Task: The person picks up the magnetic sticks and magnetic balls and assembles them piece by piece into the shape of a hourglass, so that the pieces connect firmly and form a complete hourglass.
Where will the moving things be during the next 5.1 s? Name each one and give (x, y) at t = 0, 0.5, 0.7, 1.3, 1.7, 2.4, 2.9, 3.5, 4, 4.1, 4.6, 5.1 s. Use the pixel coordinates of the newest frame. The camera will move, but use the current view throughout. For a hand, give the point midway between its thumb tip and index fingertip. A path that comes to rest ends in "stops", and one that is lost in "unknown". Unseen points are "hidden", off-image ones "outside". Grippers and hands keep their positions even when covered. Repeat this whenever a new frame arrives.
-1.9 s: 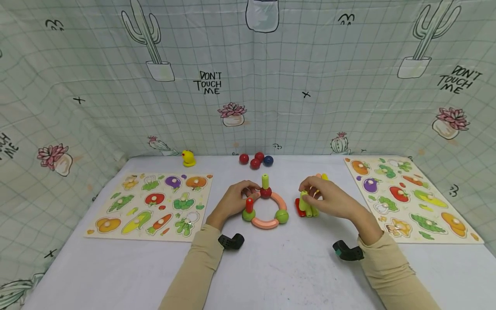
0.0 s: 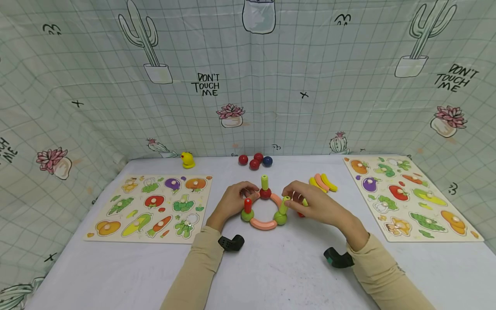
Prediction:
right hand: (286, 200) (281, 202) (281, 201) (279, 197) (282, 188) (289, 178) (282, 171) (275, 165) (271, 161) (270, 161) (268, 164) (269, 158)

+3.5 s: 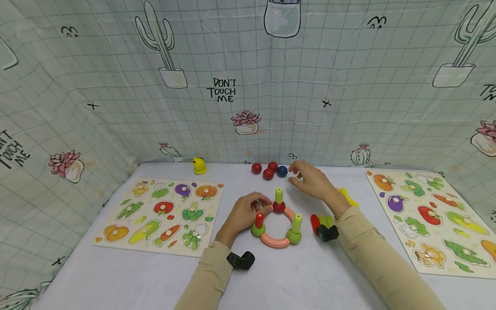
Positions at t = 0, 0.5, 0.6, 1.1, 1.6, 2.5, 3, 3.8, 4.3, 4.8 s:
blue magnetic ball: (282, 171) (282, 171) (282, 171) (284, 172) (285, 166) (302, 175) (308, 187) (300, 212) stops
left hand: (273, 204) (273, 205) (273, 205) (273, 205) (273, 205) (273, 205) (272, 205) (272, 204) (264, 202) (269, 221)
right hand: (291, 175) (287, 170) (285, 170) (282, 173) (284, 167) (301, 177) (304, 188) (297, 212) (297, 228) (297, 228)

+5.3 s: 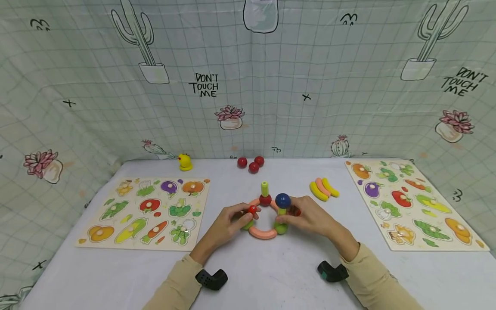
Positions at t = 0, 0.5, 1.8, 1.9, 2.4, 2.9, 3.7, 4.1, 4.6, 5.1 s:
light green magnetic stick: (282, 213) (279, 214) (271, 216) (270, 215) (274, 212) (275, 212) (277, 210) stops
blue magnetic ball: (283, 201) (279, 203) (266, 203) (264, 203) (267, 201) (268, 201) (270, 197) stops
left hand: (256, 213) (258, 213) (258, 213) (258, 213) (259, 204) (265, 190) (271, 191) (271, 193) stops

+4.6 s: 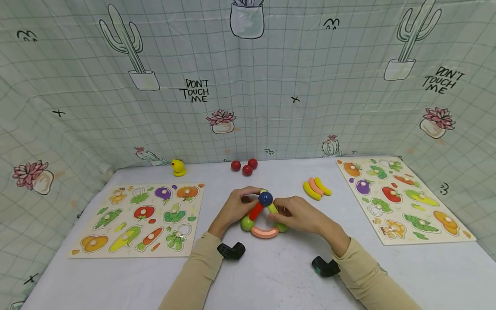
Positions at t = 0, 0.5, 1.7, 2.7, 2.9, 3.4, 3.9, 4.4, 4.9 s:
light green magnetic stick: hidden hidden (308, 213) (308, 211) (309, 207) (303, 197) (294, 189) (285, 184) (280, 182)
right hand: (275, 216) (275, 216) (303, 200) (305, 208) (306, 204) (302, 195) (294, 186) (288, 182) (284, 180)

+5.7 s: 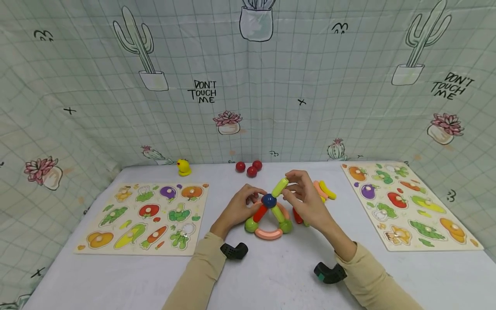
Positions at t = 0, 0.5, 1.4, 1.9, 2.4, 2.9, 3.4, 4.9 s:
light green magnetic stick: (281, 187) (275, 187) (266, 185) (264, 188) (263, 190) (263, 190) (261, 189) (259, 185)
light green magnetic stick: (306, 217) (306, 217) (305, 217) (305, 216) (305, 216) (303, 209) (293, 190) (271, 183)
left hand: (265, 198) (264, 201) (255, 203) (256, 200) (260, 202) (259, 205) (258, 204) (257, 197)
right hand: (286, 183) (296, 199) (300, 210) (301, 211) (301, 211) (301, 202) (293, 183) (272, 182)

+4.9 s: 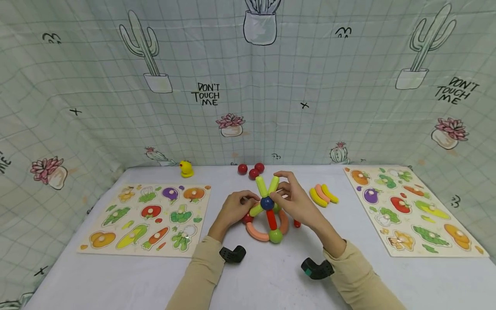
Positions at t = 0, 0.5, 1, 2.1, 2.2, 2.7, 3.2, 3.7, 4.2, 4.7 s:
left hand: (259, 199) (258, 199) (256, 189) (273, 203) (273, 203) stops
right hand: (274, 185) (273, 184) (272, 184) (275, 182) (276, 182) (273, 180) (263, 175) (256, 167) (245, 168) (245, 173)

